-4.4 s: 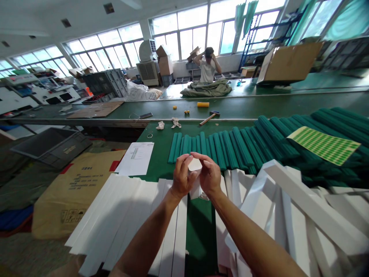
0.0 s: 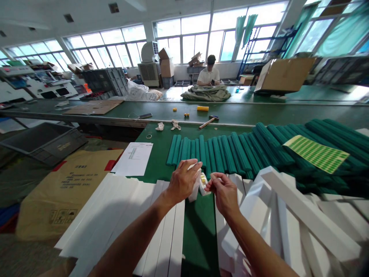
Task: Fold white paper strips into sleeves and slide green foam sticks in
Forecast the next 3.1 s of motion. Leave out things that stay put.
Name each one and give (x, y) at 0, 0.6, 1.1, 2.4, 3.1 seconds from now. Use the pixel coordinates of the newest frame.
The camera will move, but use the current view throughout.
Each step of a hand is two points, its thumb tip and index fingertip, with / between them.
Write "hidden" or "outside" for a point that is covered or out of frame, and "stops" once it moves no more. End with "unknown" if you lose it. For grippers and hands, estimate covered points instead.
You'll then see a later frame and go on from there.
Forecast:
white paper sleeve box: (194, 185) (194, 186) (195, 184) (136, 222) (131, 220)
left hand: (198, 174)/(203, 165) (196, 174)/(193, 155) (194, 180)/(199, 169) (158, 180)/(156, 172) (202, 205)/(195, 177)
right hand: (212, 177)/(212, 178) (196, 170)/(197, 172) (196, 171)/(203, 172) (209, 195)/(204, 191) (234, 207)/(222, 178)

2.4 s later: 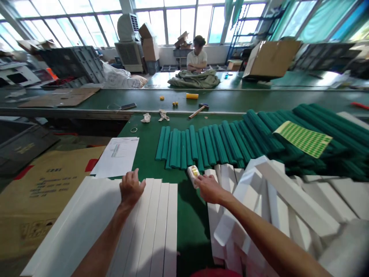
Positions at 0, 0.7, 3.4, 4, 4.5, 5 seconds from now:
white paper sleeve box: (125, 223) (115, 228) stops
white paper sleeve box: hidden (209, 205) (202, 170) (192, 171) (198, 172) (188, 182)
green foam stick: hidden hidden hidden hidden (284, 118) (187, 177)
left hand: (144, 180)/(142, 171) (195, 212)/(186, 176) (207, 175)/(198, 163) (198, 172)/(187, 161) (202, 174)/(192, 162) (199, 183)/(175, 169)
right hand: (201, 190)/(196, 186) (233, 212)/(219, 181) unknown

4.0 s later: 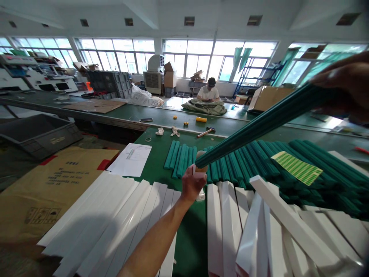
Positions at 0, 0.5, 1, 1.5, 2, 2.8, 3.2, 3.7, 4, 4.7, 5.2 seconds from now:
small white tape dispenser: (201, 195) (201, 195) (201, 195) (201, 195) (201, 195) (201, 195) (201, 195) (201, 195) (201, 195) (199, 183) (201, 179)
white paper sleeve box: (199, 174) (207, 173) (200, 176) (200, 175) (204, 171) (206, 174) (211, 171) (206, 171) (204, 172) (201, 171) (199, 174)
green foam stick: hidden (256, 138) (198, 172) (198, 169) hidden hidden hidden hidden hidden hidden hidden
left hand: (204, 176)/(197, 166) (207, 178)/(200, 166) (205, 182)/(189, 166) (198, 175)/(195, 163) (195, 168)/(192, 159) (199, 168)/(201, 160) (200, 169)/(205, 161) (198, 173)/(203, 164) (196, 171)/(201, 163) (194, 175)/(200, 167) (193, 176)/(198, 167)

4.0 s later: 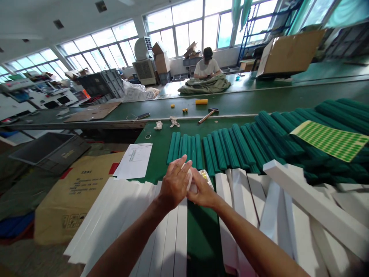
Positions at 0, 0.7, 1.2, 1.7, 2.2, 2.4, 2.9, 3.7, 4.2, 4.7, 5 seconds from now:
small white tape dispenser: (206, 180) (201, 180) (196, 183) (185, 192) (185, 192) (185, 192) (185, 192) (185, 192) (201, 180) (205, 182) (205, 182)
white paper sleeve box: (190, 182) (184, 189) (181, 193) (179, 190) (177, 193) (176, 195) (176, 195) (166, 208) (149, 222) (146, 216) (146, 216)
white paper sleeve box: (315, 205) (315, 205) (315, 205) (315, 205) (315, 205) (315, 205) (315, 205) (315, 205) (315, 205) (315, 205) (344, 214)
left hand: (189, 174)/(194, 162) (187, 179)/(192, 168) (185, 181)/(190, 169) (184, 179)/(188, 166) (187, 173)/(189, 159) (188, 174)/(182, 156) (188, 179)/(183, 164) (179, 166)/(168, 155) (163, 184)/(159, 176) (225, 209)/(224, 201) (232, 200)/(230, 198)
right hand: (187, 186)/(186, 167) (204, 178)/(206, 183) (203, 187)/(206, 191) (202, 193)/(205, 194) (197, 173)/(198, 176) (187, 169)/(189, 173) (182, 171)/(194, 168) (190, 189)/(189, 178) (208, 172)/(208, 169) (263, 184)/(276, 174) (285, 178)/(284, 164)

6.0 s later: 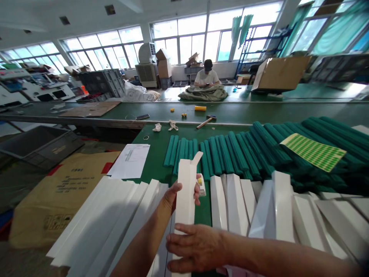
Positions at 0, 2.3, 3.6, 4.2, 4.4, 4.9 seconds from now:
white paper sleeve box: (185, 212) (190, 178) (197, 185) (192, 191) (192, 191) (195, 191)
green foam stick: hidden (227, 122) (199, 178) (194, 177) (193, 176) hidden
left hand: (183, 186)/(198, 178) (201, 181)/(183, 170) (198, 192)/(192, 170) (188, 181)/(190, 179) (187, 178)/(182, 165) (195, 186)/(193, 170)
right hand: (185, 271)/(172, 268) outside/(351, 93) (205, 172)/(197, 174) (195, 169)/(191, 171) (195, 170)/(192, 166) (202, 179)/(195, 167)

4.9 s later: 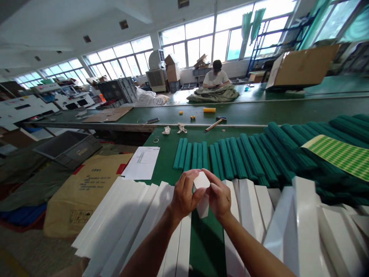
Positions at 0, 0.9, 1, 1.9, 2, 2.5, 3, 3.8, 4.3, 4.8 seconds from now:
white paper sleeve box: (202, 195) (202, 193) (202, 193) (197, 195) (197, 195) (197, 196) (196, 197) (201, 199) (198, 206) (196, 204)
left hand: (202, 190)/(200, 174) (204, 187)/(210, 173) (204, 187)/(208, 172) (192, 181)/(195, 168) (194, 184)/(197, 171) (194, 186)/(197, 172) (191, 184)/(194, 170) (198, 182)/(202, 170) (198, 183)/(200, 169) (196, 184)/(199, 170)
right hand: (211, 184)/(203, 171) (194, 192)/(199, 172) (194, 191)/(198, 171) (216, 193)/(213, 192) (214, 191)/(212, 191) (211, 188)/(210, 191) (207, 197)/(212, 201) (208, 195)/(207, 200) (207, 195)/(206, 198) (207, 197)/(206, 203)

